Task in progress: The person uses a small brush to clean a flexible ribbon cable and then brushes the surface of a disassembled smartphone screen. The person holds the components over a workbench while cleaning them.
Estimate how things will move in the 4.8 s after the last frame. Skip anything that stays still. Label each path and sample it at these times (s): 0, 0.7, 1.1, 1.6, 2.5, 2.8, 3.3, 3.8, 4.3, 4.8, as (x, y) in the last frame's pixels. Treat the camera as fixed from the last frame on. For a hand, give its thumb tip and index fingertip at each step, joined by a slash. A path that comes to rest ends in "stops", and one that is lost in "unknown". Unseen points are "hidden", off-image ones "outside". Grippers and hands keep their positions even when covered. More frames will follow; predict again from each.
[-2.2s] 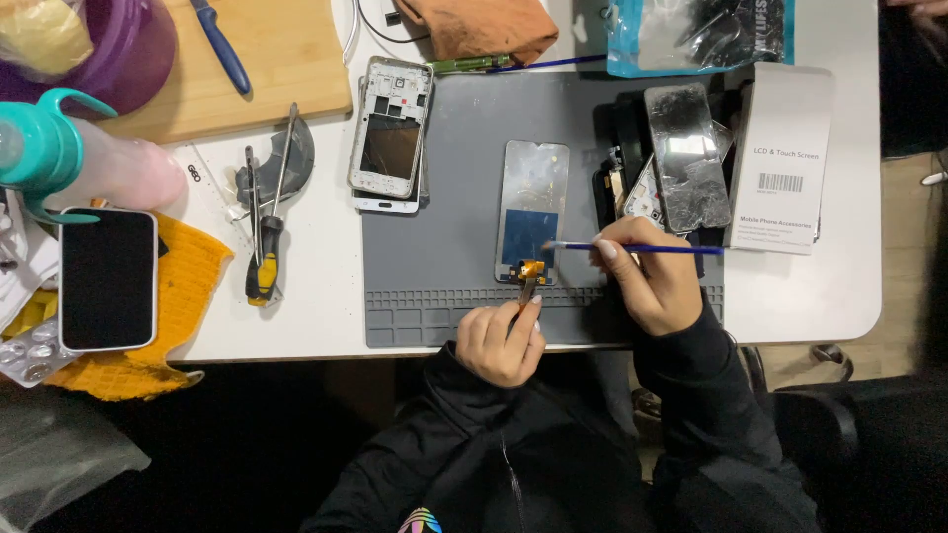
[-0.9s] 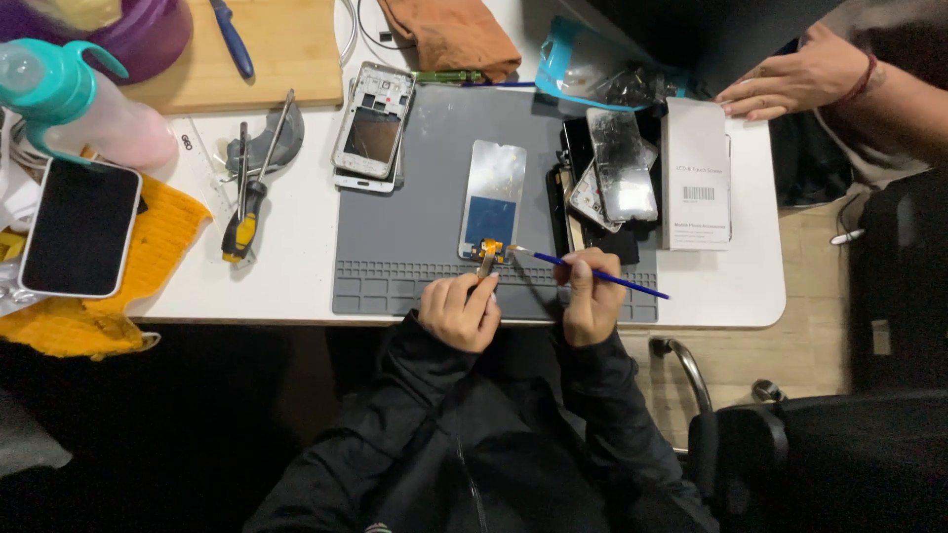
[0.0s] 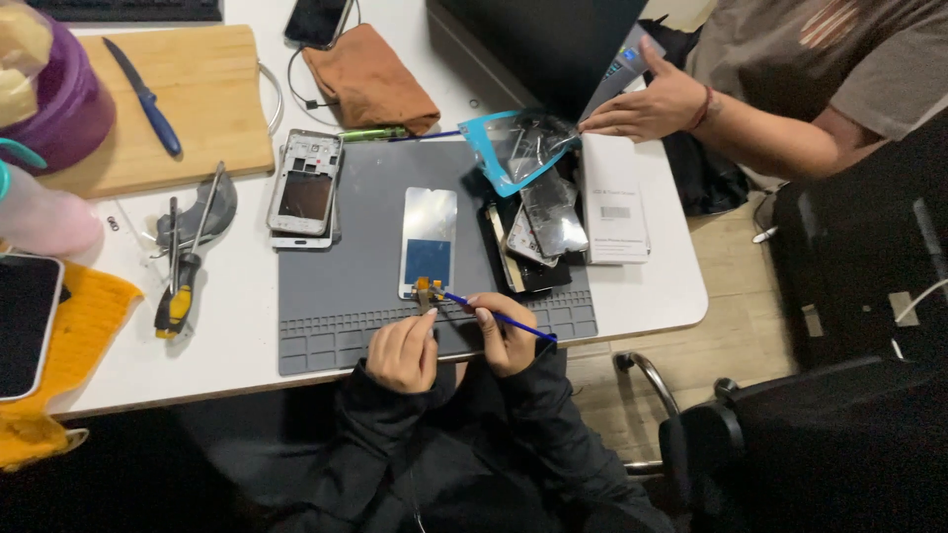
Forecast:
blue-handled small brush: (496, 315) (500, 312) (502, 311) (515, 306) (528, 304) (526, 301) (535, 296) (495, 313) (492, 298) (497, 306)
left hand: (424, 328)/(434, 312) (426, 328)/(436, 311) (423, 326)/(432, 314) (429, 323)/(441, 312) (440, 323)/(432, 304) (435, 321)/(431, 310) (428, 320)/(429, 308) (420, 319)/(423, 309) (416, 320)/(420, 312) (409, 326)/(413, 324)
right hand: (478, 305)/(468, 304) (490, 306)/(478, 304) (492, 301)/(480, 301) (505, 295)/(494, 301) (529, 292)/(512, 297) (522, 289)/(509, 297) (528, 283)/(518, 291) (486, 299)/(482, 310) (472, 285)/(471, 299) (479, 292)/(477, 310)

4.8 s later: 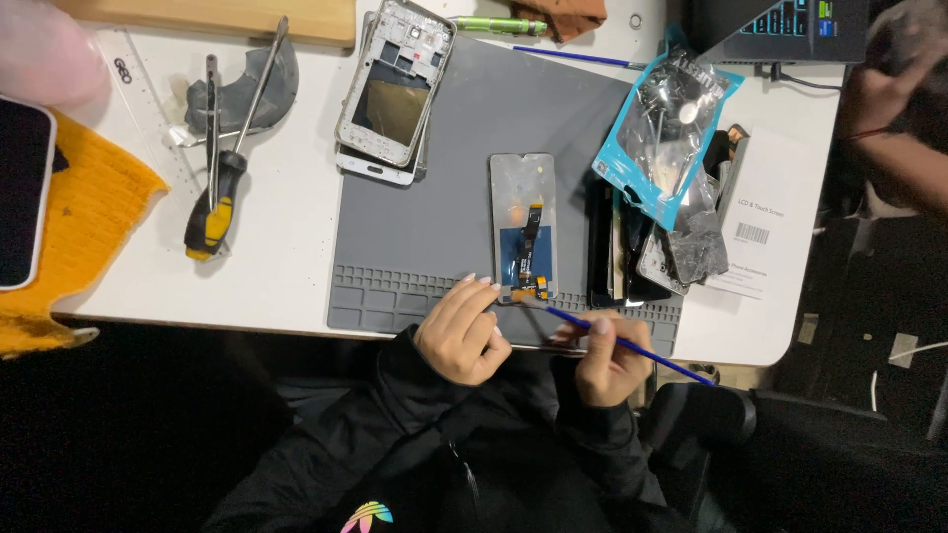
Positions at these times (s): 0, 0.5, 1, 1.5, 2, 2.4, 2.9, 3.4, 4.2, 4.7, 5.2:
blue-handled small brush: (613, 339) (592, 347) (576, 371) (630, 378) (690, 353) (687, 317) (596, 301) (555, 281) (562, 273) (593, 282) (591, 280)
phone screen with orange ribbon cable: (523, 227) (523, 226) (525, 226) (528, 229) (528, 232) (524, 231) (495, 268) (494, 274) (498, 273) (494, 272) (480, 239)
left hand: (492, 319)/(496, 316) (492, 318)/(495, 317) (495, 318)/(496, 314) (496, 319)/(501, 313) (508, 291)/(514, 265) (544, 297)/(541, 296) (490, 364)/(493, 363) (473, 374)/(477, 364) (470, 371)/(478, 363) (455, 357)/(457, 344) (455, 306)/(445, 306)
right hand: (598, 317)/(582, 330) (587, 330)/(571, 339) (569, 345)/(561, 356) (637, 361)/(614, 361) (702, 338)/(674, 336) (686, 304)/(668, 305) (576, 301)/(568, 311) (525, 286)/(525, 291) (531, 279)/(534, 287) (574, 272)/(573, 290) (575, 267)/(560, 286)

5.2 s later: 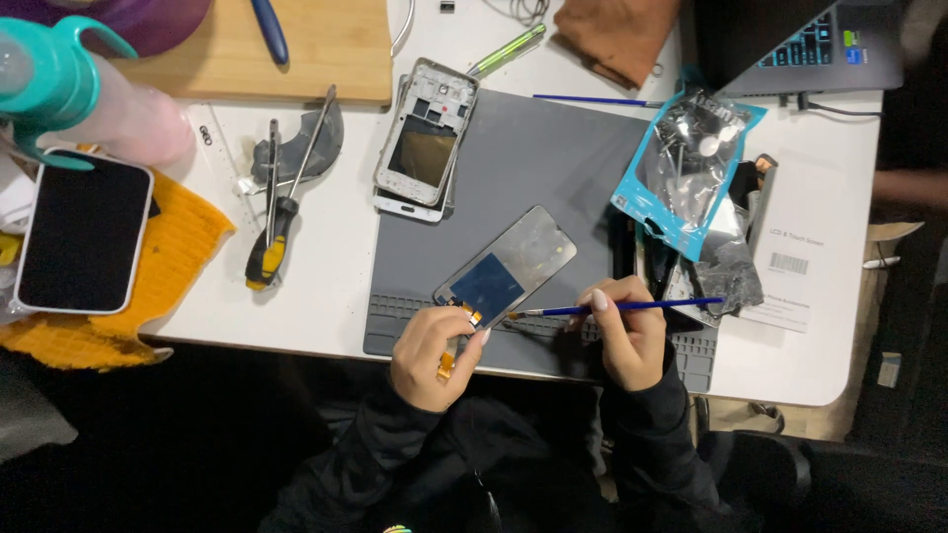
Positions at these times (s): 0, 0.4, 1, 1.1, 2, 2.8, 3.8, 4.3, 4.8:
blue-handled small brush: (613, 306) (598, 283) (562, 283) (558, 279) (545, 264) (574, 270) (604, 298) (533, 276) (538, 277)
phone screen with orange ribbon cable: (507, 268) (501, 271) (496, 272) (496, 273) (492, 275) (494, 283) (502, 302) (494, 303) (489, 309)
left hand: (483, 331)/(473, 331) (474, 323)/(463, 315) (470, 318)/(467, 318) (468, 319)/(467, 322) (463, 322)/(463, 328) (475, 338)/(462, 330) (464, 330)/(462, 264) (463, 324)/(478, 280) (473, 331)/(398, 239)
right hand: (596, 294)/(583, 312) (582, 269)/(569, 289) (542, 276)/(543, 295) (536, 273)/(534, 287) (521, 261)/(524, 277) (553, 255)/(545, 268) (566, 320)/(559, 304) (482, 346)/(519, 310) (484, 346)/(514, 303)

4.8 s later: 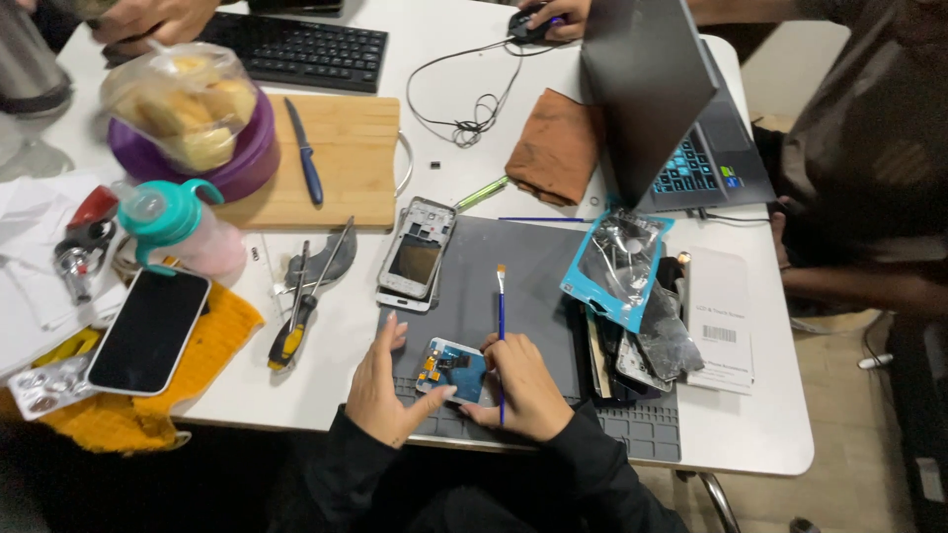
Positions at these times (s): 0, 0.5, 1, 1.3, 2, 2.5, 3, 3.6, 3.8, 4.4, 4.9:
blue-handled small brush: (502, 345) (512, 344) (529, 350) (544, 343) (497, 374) (491, 384) (521, 394) (493, 390) (509, 410) (459, 424) (473, 447)
phone screen with orange ribbon cable: (464, 373) (465, 363) (475, 352) (472, 353) (463, 346) stops
left hand: (450, 393)/(391, 317) (468, 386)/(442, 331) (459, 348)/(464, 307) (451, 318)/(437, 281) (429, 303)/(437, 305) stops
right hand: (461, 406)/(485, 369) (463, 397)/(488, 367) (459, 394)/(500, 370) (517, 374)/(515, 359) (512, 365)/(485, 377) (503, 384)/(478, 388) (536, 395)/(513, 397) (514, 383)/(491, 392) (515, 380)/(505, 417) (455, 438)/(469, 429) (467, 459)/(495, 456)

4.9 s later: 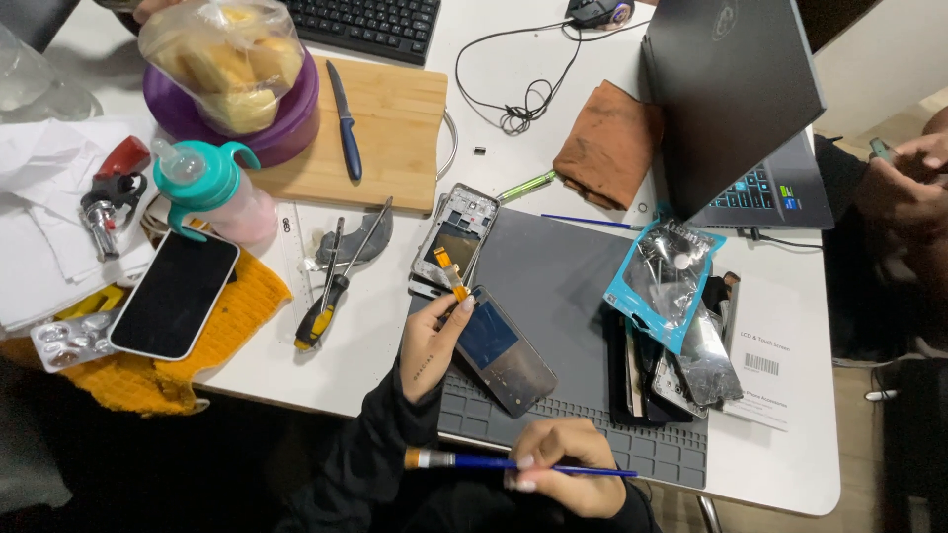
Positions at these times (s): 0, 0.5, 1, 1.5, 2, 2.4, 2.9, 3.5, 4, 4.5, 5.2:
blue-handled small brush: (520, 465) (535, 409) (533, 420) (565, 366) (570, 381) (558, 373) (543, 379) (556, 433) (577, 413) (585, 444) (596, 456)
right hand: (514, 478)/(541, 477) (514, 406)/(531, 420) (527, 428)/(539, 430) (562, 352)/(556, 372) (544, 370)/(566, 386) (532, 369)/(556, 382) (520, 375)/(539, 388) (525, 419)/(566, 435) (549, 395)/(574, 418) (561, 423)/(595, 448) (578, 430)/(604, 466)

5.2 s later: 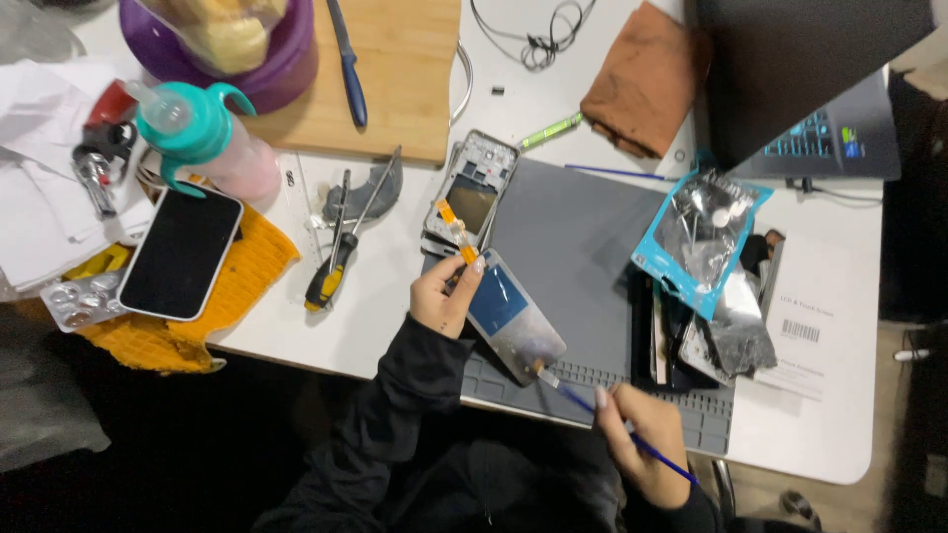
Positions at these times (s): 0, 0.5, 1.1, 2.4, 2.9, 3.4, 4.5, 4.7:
blue-handled small brush: (616, 423) (619, 428) (615, 445) (566, 336) (570, 365) (556, 432) (562, 381) (556, 352)
right hand: (598, 397)/(624, 434) (602, 395)/(628, 436) (592, 412)/(622, 449) (552, 309)/(546, 341) (565, 348)/(552, 364) (542, 434)/(551, 445) (558, 374)/(558, 389) (550, 345)/(555, 362)

